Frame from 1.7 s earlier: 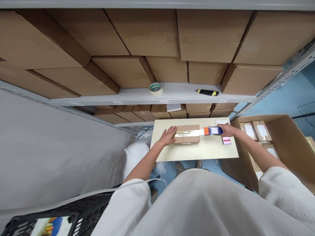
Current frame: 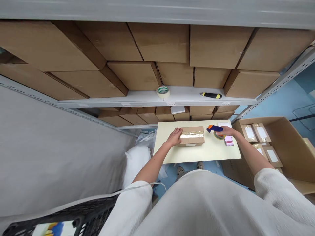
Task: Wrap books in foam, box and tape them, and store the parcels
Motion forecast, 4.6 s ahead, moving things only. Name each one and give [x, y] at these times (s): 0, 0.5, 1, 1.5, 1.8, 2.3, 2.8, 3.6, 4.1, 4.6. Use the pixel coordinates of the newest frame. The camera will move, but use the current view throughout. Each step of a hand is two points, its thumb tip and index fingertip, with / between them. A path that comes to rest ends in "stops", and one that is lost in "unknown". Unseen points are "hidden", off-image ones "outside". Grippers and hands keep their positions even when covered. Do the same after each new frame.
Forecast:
orange and blue tape dispenser: [203, 126] [193, 102] [185, 94] stops
left hand: [181, 141]/[184, 130] [181, 142]/[184, 131] [181, 142]/[184, 131] [183, 141]/[188, 133] [197, 141]/[202, 134] [217, 133]/[219, 130] [218, 134]/[219, 131] [217, 131]/[218, 130] [222, 125]/[222, 122] [216, 124]/[216, 121]

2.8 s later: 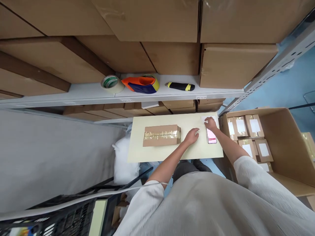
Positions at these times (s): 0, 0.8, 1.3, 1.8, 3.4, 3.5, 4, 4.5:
white shipping label: [206, 119] [206, 120] [208, 119] [207, 118] [160, 132] [160, 134] [160, 137] [161, 136]
left hand: [197, 134]/[200, 129] [199, 130]/[200, 128] [205, 123]/[205, 119] [198, 121]/[198, 117] unknown
right hand: [205, 123]/[205, 122] [206, 120]/[205, 120] [212, 120]/[211, 120] [222, 120]/[221, 120] [164, 134]/[166, 131] [162, 136]/[165, 133] [166, 137]/[166, 129] [167, 137]/[167, 131]

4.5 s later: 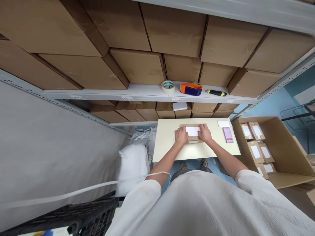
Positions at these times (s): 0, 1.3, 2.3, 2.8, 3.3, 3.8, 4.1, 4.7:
small cardboard box: [192, 133] [200, 130] [280, 157] [286, 154] [280, 150] [275, 150] [264, 146] [267, 148]
white shipping label: [192, 131] [200, 129] [283, 157] [288, 153] [281, 149] [276, 148] [265, 145] [267, 147]
left hand: [186, 132]/[187, 129] [195, 138]/[190, 125] [271, 157]/[274, 146] [275, 150]/[280, 145] [272, 144]/[277, 142] [269, 145]/[271, 142] [257, 145]/[258, 143] [258, 147]/[260, 146]
right hand: [199, 131]/[198, 126] [210, 133]/[211, 127] [284, 170]/[292, 166] [293, 166]/[301, 166] [284, 159]/[289, 161] [278, 158]/[280, 158] [264, 155]/[265, 153] [262, 156]/[264, 156]

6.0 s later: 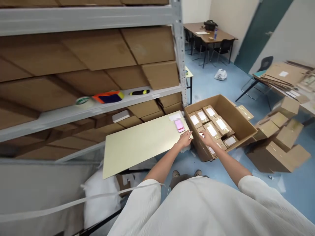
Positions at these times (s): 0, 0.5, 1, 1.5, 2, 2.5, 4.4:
left hand: [191, 138]/[192, 132] [147, 154]/[147, 146] [92, 187]/[90, 178] outside outside outside outside
right hand: [200, 136]/[198, 133] [158, 144]/[155, 142] [107, 170]/[103, 170] outside outside outside outside/[8, 208]

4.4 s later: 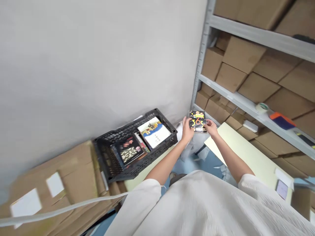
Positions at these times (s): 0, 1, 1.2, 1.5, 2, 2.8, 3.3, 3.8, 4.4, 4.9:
black book with colorful 365 cover: [198, 121] [230, 143] [228, 141] [228, 142] [233, 143] [223, 139] [231, 143] [224, 138] [223, 132] [223, 130]
left hand: [196, 130]/[196, 120] [227, 144]/[228, 138] [226, 143]/[229, 139] [226, 145]/[228, 142] [232, 145]/[232, 143] [219, 139]/[220, 137] [229, 145]/[229, 143] [224, 136]/[222, 135] [216, 140]/[220, 136] [220, 137]/[223, 133]
right hand: [203, 124]/[204, 120] [233, 149]/[235, 147] [234, 149]/[235, 147] [232, 147]/[233, 145] [239, 143]/[236, 146] [227, 143]/[228, 142] [234, 142]/[235, 145] [225, 144]/[224, 142] [223, 143]/[224, 138] [229, 139]/[230, 136]

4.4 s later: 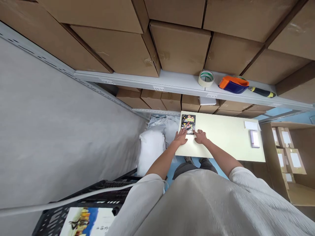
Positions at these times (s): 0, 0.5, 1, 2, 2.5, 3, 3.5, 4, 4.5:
orange and blue tape dispenser: [234, 85] [234, 85] [231, 86] [237, 135] [241, 139] [243, 137] [245, 140] [245, 140] hidden
left hand: [187, 140]/[188, 130] [188, 134]/[189, 126] [199, 134]/[202, 129] [219, 147]/[222, 143] [220, 152]/[222, 147] [219, 149]/[221, 144] [196, 150]/[196, 143] [168, 163]/[164, 155] [161, 156]/[158, 152]
right hand: [195, 139]/[193, 130] [198, 132]/[198, 125] [237, 89]/[239, 81] [239, 141]/[238, 140] [243, 144]/[241, 142] [242, 142]/[240, 139] [211, 139]/[209, 137] [173, 151]/[172, 149] [160, 145]/[158, 145]

